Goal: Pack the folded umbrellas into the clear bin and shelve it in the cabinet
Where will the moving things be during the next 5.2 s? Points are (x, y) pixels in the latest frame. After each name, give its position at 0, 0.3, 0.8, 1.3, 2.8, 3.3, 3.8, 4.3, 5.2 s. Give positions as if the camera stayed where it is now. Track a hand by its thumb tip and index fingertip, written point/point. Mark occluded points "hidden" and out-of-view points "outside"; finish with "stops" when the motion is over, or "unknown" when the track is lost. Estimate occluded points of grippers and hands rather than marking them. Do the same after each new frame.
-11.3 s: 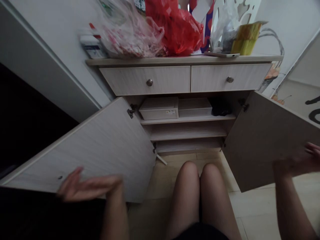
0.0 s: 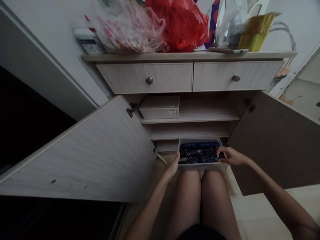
clear plastic bin: (202, 155) (201, 155) (202, 155) (202, 155) (202, 154) (214, 150) (217, 136) (219, 141) (210, 137)
white box-shaped bin housing: (160, 108) (160, 108) (160, 108) (160, 108) (169, 110) (159, 120) (163, 132) (165, 135) (171, 134)
dark plaid folded umbrella: (201, 153) (200, 153) (201, 154) (201, 154) (202, 152) (214, 148) (218, 134) (219, 138) (212, 135)
navy folded umbrella: (200, 145) (200, 145) (200, 146) (200, 146) (200, 144) (214, 140) (218, 126) (218, 130) (211, 127)
blue patterned folded umbrella: (202, 160) (201, 160) (202, 160) (203, 161) (202, 161) (215, 157) (217, 142) (219, 146) (211, 142)
left hand: (179, 152)/(181, 150) (179, 152)/(181, 150) (179, 151)/(181, 150) (173, 141)/(174, 141) (153, 109)/(154, 115) (138, 124)/(141, 125) (139, 137)/(142, 135) (140, 140)/(144, 139) (148, 139)/(149, 138)
right hand: (218, 160)/(218, 158) (215, 160)/(213, 159) (221, 144)/(215, 147) (222, 148)/(217, 149) (222, 148)/(217, 149) (236, 148)/(231, 148) (241, 136)/(235, 135) (241, 139)/(237, 138) (231, 133)/(226, 133)

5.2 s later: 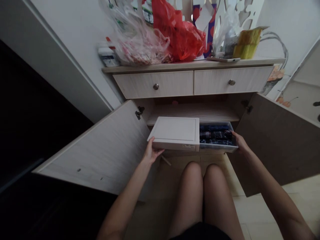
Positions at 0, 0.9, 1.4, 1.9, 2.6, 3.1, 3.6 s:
white box-shaped bin housing: (175, 133) (195, 134) (194, 120) (193, 115) (192, 113) (192, 110) (192, 107)
left hand: (154, 138)/(155, 137) (174, 137)/(176, 139) (177, 125)/(178, 127) (178, 118)/(175, 120) (185, 126)/(183, 118) (186, 123)/(183, 114) (186, 116)/(183, 108)

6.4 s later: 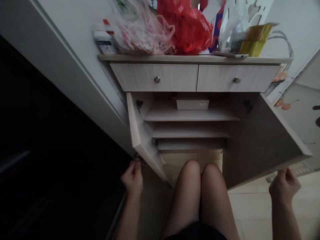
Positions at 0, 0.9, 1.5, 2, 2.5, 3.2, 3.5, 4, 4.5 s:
left-hinged wooden cabinet door: (144, 141) (166, 125) stops
right-hinged wooden cabinet door: (258, 143) (223, 124) stops
left hand: (138, 161)/(140, 163) (186, 128)/(186, 128) (190, 117)/(189, 119) (191, 114)/(190, 116) (191, 113)/(190, 115) (183, 118)/(184, 110) (182, 126)/(182, 117) (185, 126)/(184, 118) (191, 114)/(191, 111)
right hand: (281, 166)/(274, 169) (207, 125)/(206, 125) (201, 114)/(201, 116) (199, 111)/(199, 113) (199, 111)/(199, 113) (210, 122)/(209, 109) (212, 128)/(207, 119) (208, 129)/(204, 118) (198, 112)/(197, 113)

